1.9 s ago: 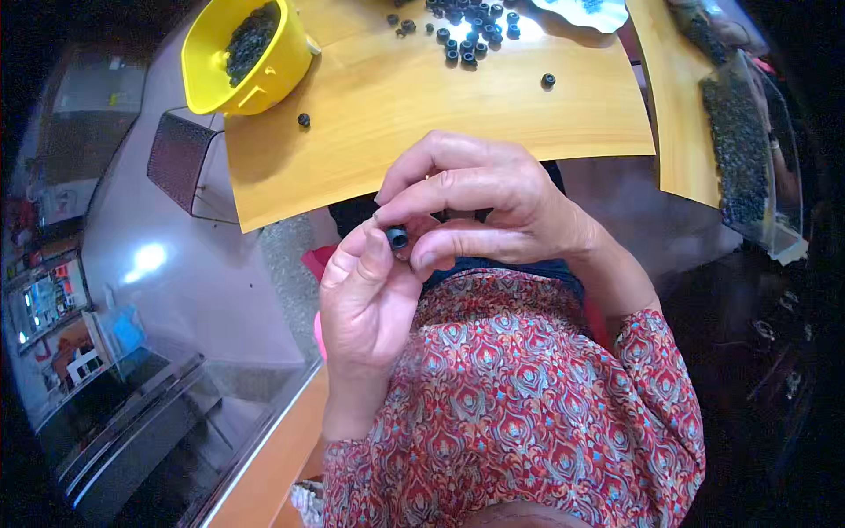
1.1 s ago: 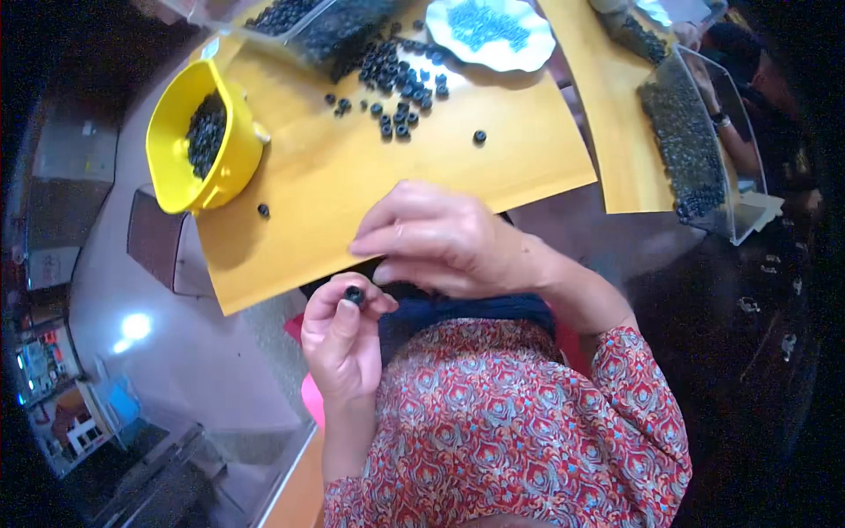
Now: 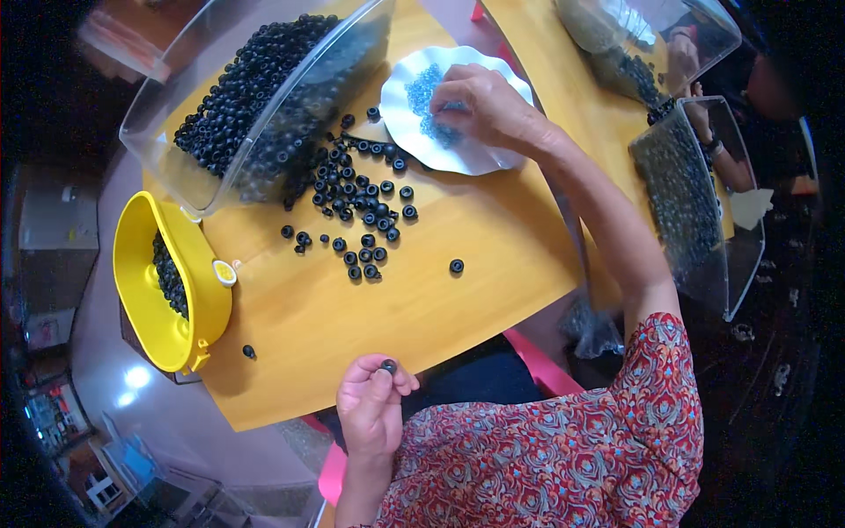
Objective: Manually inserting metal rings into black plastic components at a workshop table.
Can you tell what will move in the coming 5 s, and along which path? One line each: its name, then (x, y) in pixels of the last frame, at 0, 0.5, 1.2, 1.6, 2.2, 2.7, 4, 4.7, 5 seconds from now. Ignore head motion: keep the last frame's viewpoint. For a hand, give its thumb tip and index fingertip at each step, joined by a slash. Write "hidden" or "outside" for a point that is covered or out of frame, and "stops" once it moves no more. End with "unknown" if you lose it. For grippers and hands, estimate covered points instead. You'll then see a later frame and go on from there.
black round plastic shell: (388, 367) (395, 364) (390, 366) (392, 364) (376, 275) (363, 271) (397, 285) stops
tangled metal springs: hidden hidden hidden (441, 105) (407, 272) (407, 272) hidden hidden hidden
left hand: (380, 374)/(388, 360) (389, 371)/(393, 358) (385, 374)/(389, 359) (385, 370)/(388, 356) (371, 285)/(368, 269) (359, 281)/(354, 268) (399, 291)/(390, 280) (404, 289)/(394, 281) (406, 293)/(396, 281)
right hand: (443, 115)/(437, 112) (441, 135)/(440, 133) (440, 89)/(436, 97) (448, 102)/(432, 94) (432, 200)/(420, 188) (479, 211)/(478, 196) (477, 137)/(477, 132) (468, 141)/(470, 138) (455, 140)/(456, 134)

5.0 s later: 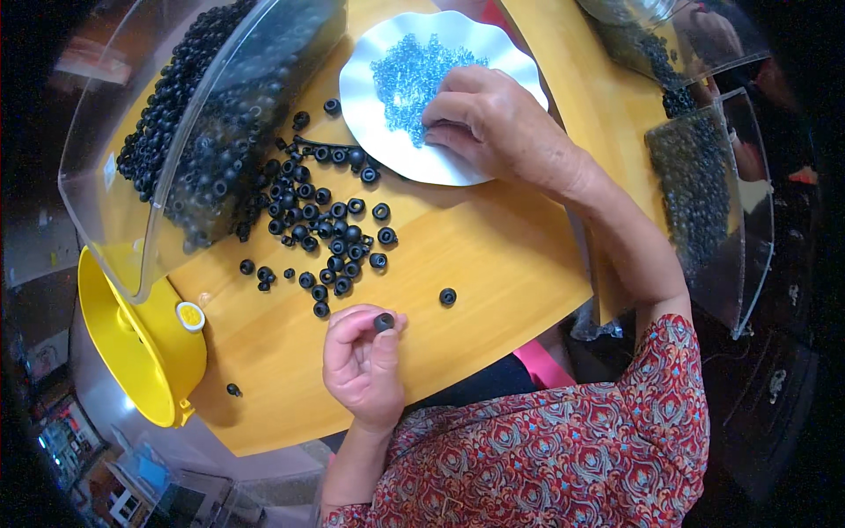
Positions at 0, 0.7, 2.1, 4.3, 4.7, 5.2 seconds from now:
black round plastic shell: (384, 322) (384, 318) (388, 321) (371, 325) (392, 416) (399, 459)
small metal coil spring: hidden hidden hidden (409, 319) (412, 449) (408, 473)
left hand: (389, 328)/(377, 317) (389, 327)/(377, 315) (397, 327)/(379, 317) (364, 341)/(364, 317) (388, 431)/(385, 401) (409, 478)/(399, 467)
right hand: (439, 132)/(441, 125) (453, 131)/(444, 111) (453, 108)/(449, 102) (431, 302)/(384, 270) (435, 427)/(395, 448) (445, 513)/(392, 526)

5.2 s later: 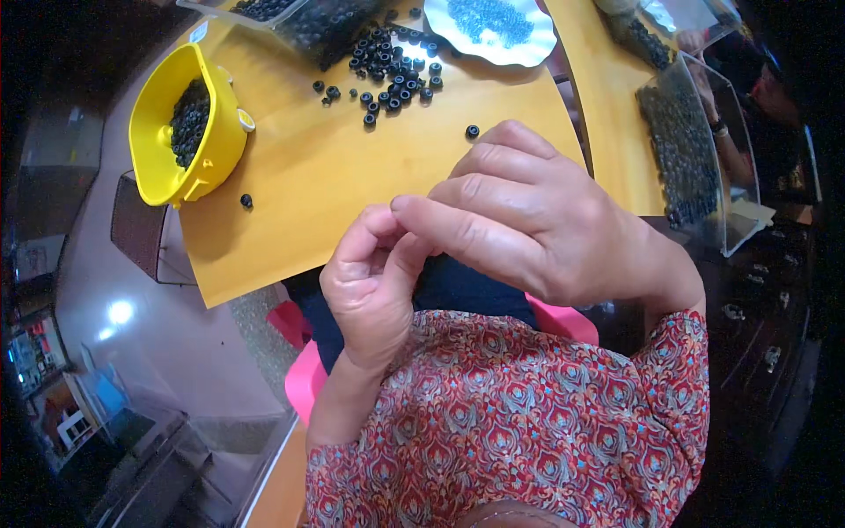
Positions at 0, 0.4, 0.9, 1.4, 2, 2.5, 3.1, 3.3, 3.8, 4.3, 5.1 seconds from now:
black round plastic shell: (416, 203) (413, 241) (426, 249) (430, 246) (432, 253) (391, 225) (388, 214) (387, 211) (386, 228) (394, 249) (394, 251)
small metal coil spring: (429, 193) (417, 235) (430, 245) (432, 245) (435, 250) (392, 225) (389, 213) (387, 210) (387, 226) (396, 246) (396, 249)
small black plastic plunger: hidden hidden hidden hidden hidden hidden hidden hidden (433, 190) (436, 227) (438, 236)
left hand: (421, 232)/(414, 211) (403, 254)/(407, 225) (415, 261)/(422, 233) (421, 257)/(429, 230) (414, 248)/(435, 236) (376, 229)/(402, 222) (371, 216)/(394, 210) (366, 215)/(391, 208) (364, 232)/(390, 220) (369, 256)/(394, 234) (371, 256)/(401, 241)
right hand: (462, 247)/(409, 203) (460, 229)/(416, 181) (458, 249)/(434, 230) (462, 251)/(441, 223) (448, 260)/(433, 230) (464, 104)/(462, 95) (430, 87)/(427, 82) (428, 85)/(414, 74) (443, 193)/(422, 176) (444, 231)/(425, 213) (446, 241)/(424, 210)

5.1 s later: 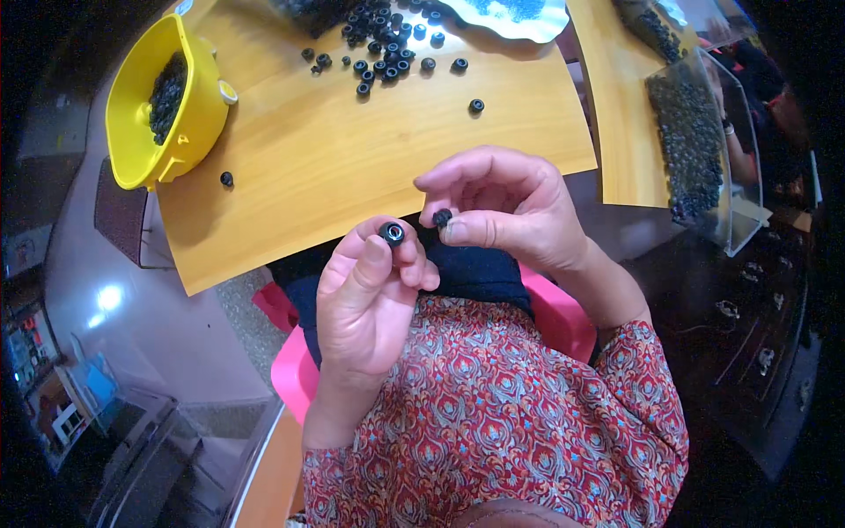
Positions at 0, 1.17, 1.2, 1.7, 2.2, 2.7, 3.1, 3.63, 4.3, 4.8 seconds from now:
black round plastic shell: (391, 235) (419, 248) (419, 249) (433, 271) (420, 252) (416, 247) (414, 238) (420, 235) (428, 248) (432, 257)
small metal coil spring: (393, 232) hidden hidden hidden hidden (420, 247) (419, 240) hidden hidden hidden
small black plastic plunger: (442, 219) (433, 254) (433, 255) (445, 270) (434, 255) (436, 242) (432, 239) (428, 234) (440, 250) (444, 259)
left hand: (364, 241)/(399, 223) (408, 252)/(415, 229) (409, 254)/(416, 231) (417, 269)/(426, 240) (397, 253)/(424, 234) (390, 246)/(423, 229) (390, 238)/(423, 220) (389, 236)/(426, 214) (417, 246)/(431, 225) (417, 256)/(426, 236)
right hand: (452, 226)/(427, 190) (453, 252)/(445, 233) (453, 253)/(446, 233) (464, 288)/(412, 250) (456, 261)/(454, 237) (459, 250)/(458, 232) (455, 252)/(447, 227) (451, 243)/(439, 218) (453, 269)/(428, 234) (460, 280)/(418, 241)

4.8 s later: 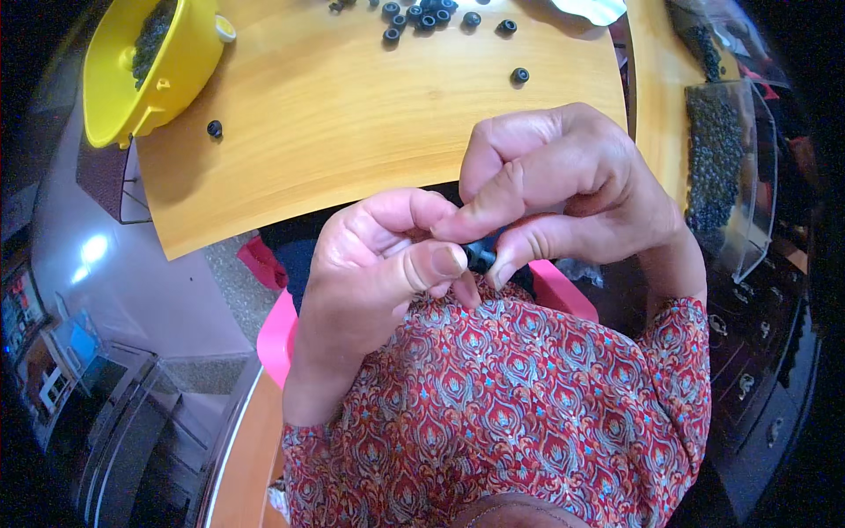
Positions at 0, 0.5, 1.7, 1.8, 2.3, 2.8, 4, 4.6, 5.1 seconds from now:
black round plastic shell: (473, 255) (501, 272) (433, 251) (430, 255) (426, 261) (457, 301) (419, 255) (410, 268) (419, 268)
small black plastic plunger: (487, 259) hidden (456, 252) (453, 253) (452, 262) hidden (437, 255) (427, 283) (432, 278)
left hand: (455, 251)/(464, 224) (487, 274)/(483, 241) (433, 258)/(424, 227) (432, 273)/(416, 236) (413, 262)/(418, 220) (442, 304)/(449, 259) (409, 274)/(403, 227) (401, 279)/(411, 249) (387, 260)/(415, 224)
right hand: (505, 288)/(460, 234) (514, 296)/(487, 251) (460, 263)/(466, 234) (451, 271)/(460, 241) (472, 296)/(427, 233) (470, 326)/(440, 282) (451, 270)/(431, 238) (444, 288)/(421, 243) (444, 279)/(406, 244)

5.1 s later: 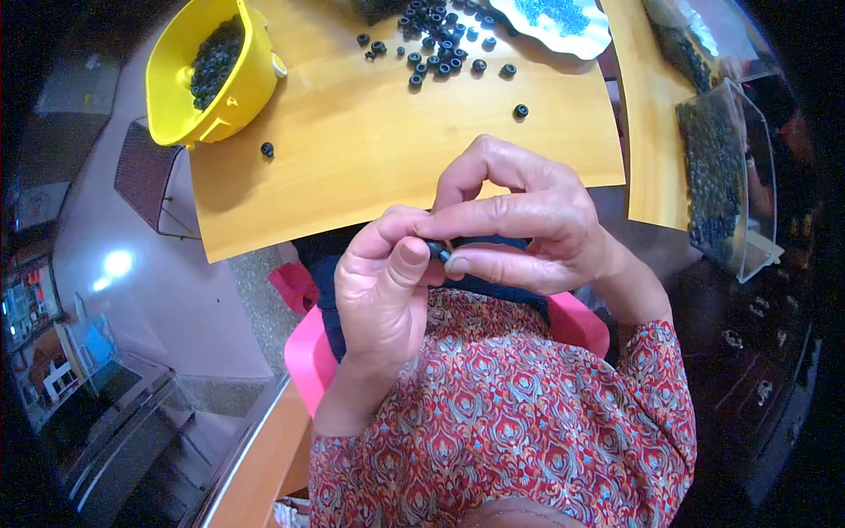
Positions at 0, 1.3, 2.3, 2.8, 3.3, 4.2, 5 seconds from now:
black round plastic shell: (436, 249) (430, 257) (419, 246) (430, 253) (427, 239) (435, 251) (424, 246)
small black plastic plunger: (446, 257) (447, 258) (435, 247) (445, 249) (442, 241) hidden (435, 251)
left hand: (411, 241)/(433, 220) (400, 267)/(426, 239) (409, 259)/(414, 230) (434, 261)/(425, 240) (423, 249)/(423, 228) (440, 256)/(433, 239) (402, 247)/(417, 226)
right hand: (456, 261)/(425, 224) (463, 266)/(438, 232) (452, 257)/(449, 232) (452, 263)/(457, 244) (454, 258)/(445, 218) (455, 257)/(451, 271) (440, 272)/(416, 233)

